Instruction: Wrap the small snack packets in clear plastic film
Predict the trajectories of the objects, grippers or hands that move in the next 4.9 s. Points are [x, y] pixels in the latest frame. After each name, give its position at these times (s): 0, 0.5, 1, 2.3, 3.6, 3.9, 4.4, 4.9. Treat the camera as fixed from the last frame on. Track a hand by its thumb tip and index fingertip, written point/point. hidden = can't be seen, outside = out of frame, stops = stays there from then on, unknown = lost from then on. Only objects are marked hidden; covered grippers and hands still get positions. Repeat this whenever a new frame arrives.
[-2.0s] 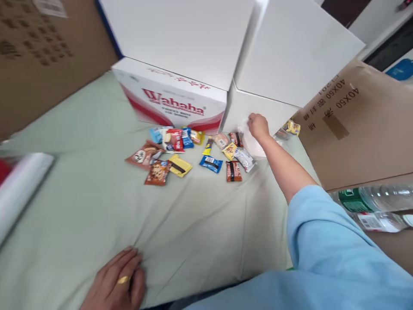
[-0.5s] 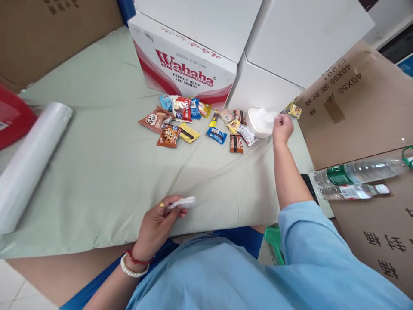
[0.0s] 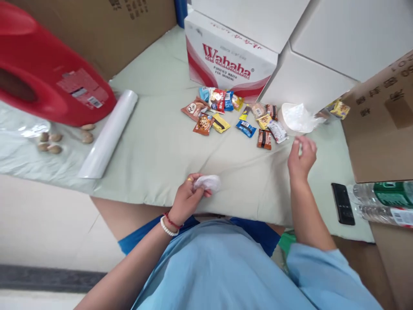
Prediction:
clear plastic film sheet: [208, 183] [223, 184] [225, 183] [227, 191] [223, 184] [224, 179] [224, 188] [225, 181]
left hand: [209, 184]/[205, 179] [222, 195]/[217, 186] [209, 192]/[202, 196] [213, 184]/[207, 198] [179, 158]/[178, 153] [211, 211]/[224, 205] [210, 211]/[217, 205] [211, 210]/[217, 201]
right hand: [292, 144]/[288, 138] [226, 193]/[223, 193] [243, 186]/[243, 186] [251, 180]/[247, 177] [260, 183]/[264, 174] [235, 200]/[231, 193] [239, 170]/[237, 174] [240, 158]/[236, 155]

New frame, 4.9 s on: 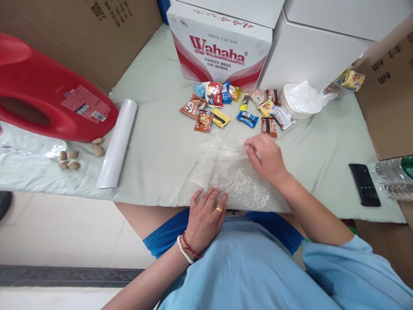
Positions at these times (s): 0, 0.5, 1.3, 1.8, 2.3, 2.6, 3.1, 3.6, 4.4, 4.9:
clear plastic film sheet: [232, 175] [237, 168] [230, 172] [231, 175] stops
yellow snack packet with black stripe: [221, 119] [221, 119] [221, 119] [216, 115] [241, 149] [228, 164] [231, 164] [231, 164] hidden hidden
blue snack packet: [247, 119] [247, 119] [247, 119] [247, 119] [247, 119] [247, 119] [239, 119] [238, 149] [230, 164] [232, 165]
left hand: [222, 204]/[227, 195] [225, 162]/[223, 160] [213, 171]/[214, 153] [213, 168]/[208, 150] [217, 169]/[204, 147] [212, 166]/[204, 148] stops
right hand: [244, 149]/[239, 146] [220, 201]/[212, 189] [246, 165]/[245, 151] [220, 124]/[218, 113] [249, 156]/[241, 145] [232, 174]/[227, 163] [242, 125]/[240, 115] [238, 156]/[236, 143] [232, 172]/[230, 163] [233, 174]/[233, 160]

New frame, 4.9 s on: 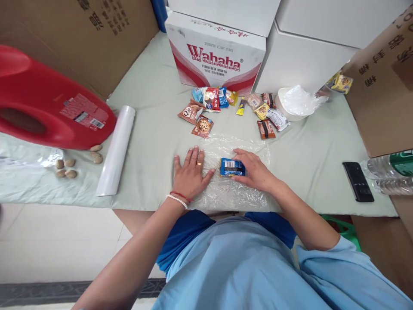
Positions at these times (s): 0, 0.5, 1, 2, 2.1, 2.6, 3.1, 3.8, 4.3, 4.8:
clear plastic film sheet: [232, 177] [231, 176] [233, 165] [231, 164] [231, 163] [226, 168] [224, 169] [241, 169] [238, 166] [225, 161]
blue snack packet: [232, 168] [233, 168] [233, 168] [235, 166] [236, 166] [229, 166] [227, 167] [237, 166] [230, 162] [223, 159]
left hand: [213, 168]/[204, 150] [201, 209]/[206, 186] [196, 189]/[197, 192] [235, 167]/[234, 163] [234, 167]/[234, 162] [228, 173]/[231, 175] [214, 153]/[204, 157] [231, 168]/[238, 167] [238, 174]/[240, 171] [221, 159]/[217, 155]
right hand: [234, 176]/[233, 162] [256, 210]/[253, 204] [262, 184]/[259, 189] [234, 144]/[232, 141] [234, 143]/[232, 142] [237, 172]/[223, 166] [235, 175]/[224, 173] [249, 164]/[240, 160] [244, 158]/[246, 160] [228, 160]/[231, 160]

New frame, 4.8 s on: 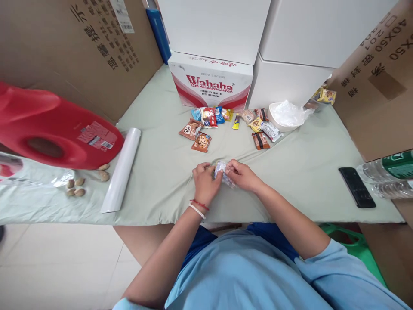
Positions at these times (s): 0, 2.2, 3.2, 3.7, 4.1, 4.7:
clear plastic film sheet: hidden [284, 113] [284, 113] [257, 142] [233, 158] [228, 165]

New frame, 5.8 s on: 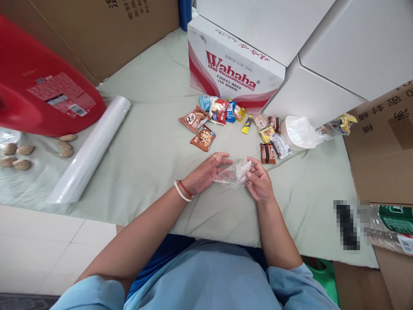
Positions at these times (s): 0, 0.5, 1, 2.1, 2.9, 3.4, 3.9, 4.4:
clear plastic film sheet: [234, 174] [233, 174] [230, 171] [250, 191] [251, 183] [241, 202] stops
left hand: [223, 158]/[230, 158] [225, 172]/[221, 174] [218, 157]/[212, 161] [224, 172]/[222, 158] [209, 163]/[201, 160] [231, 203]/[224, 200] [213, 195]/[211, 180] [222, 181]/[229, 181]
right hand: [246, 173]/[247, 160] [249, 169]/[252, 168] [248, 173]/[250, 168] [287, 189]/[289, 188] [248, 196]/[248, 198] [230, 214]/[230, 210] [256, 198]/[255, 200] [258, 185]/[261, 187]

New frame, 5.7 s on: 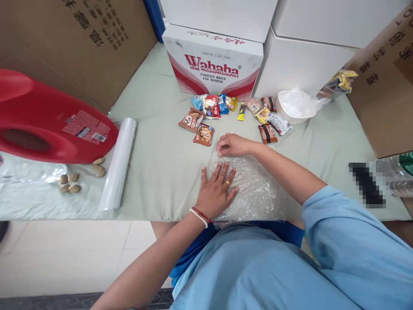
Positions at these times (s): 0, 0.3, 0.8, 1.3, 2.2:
clear plastic film sheet: [248, 188] [244, 182] [240, 184] [248, 182] [248, 182]
left hand: [237, 188]/[235, 170] [237, 189]/[235, 170] [236, 185]/[222, 164] [230, 179]/[219, 159] unknown
right hand: [220, 156]/[220, 156] [217, 150]/[217, 150] [243, 173]/[239, 157] [257, 208]/[249, 189] [206, 133]/[198, 132]

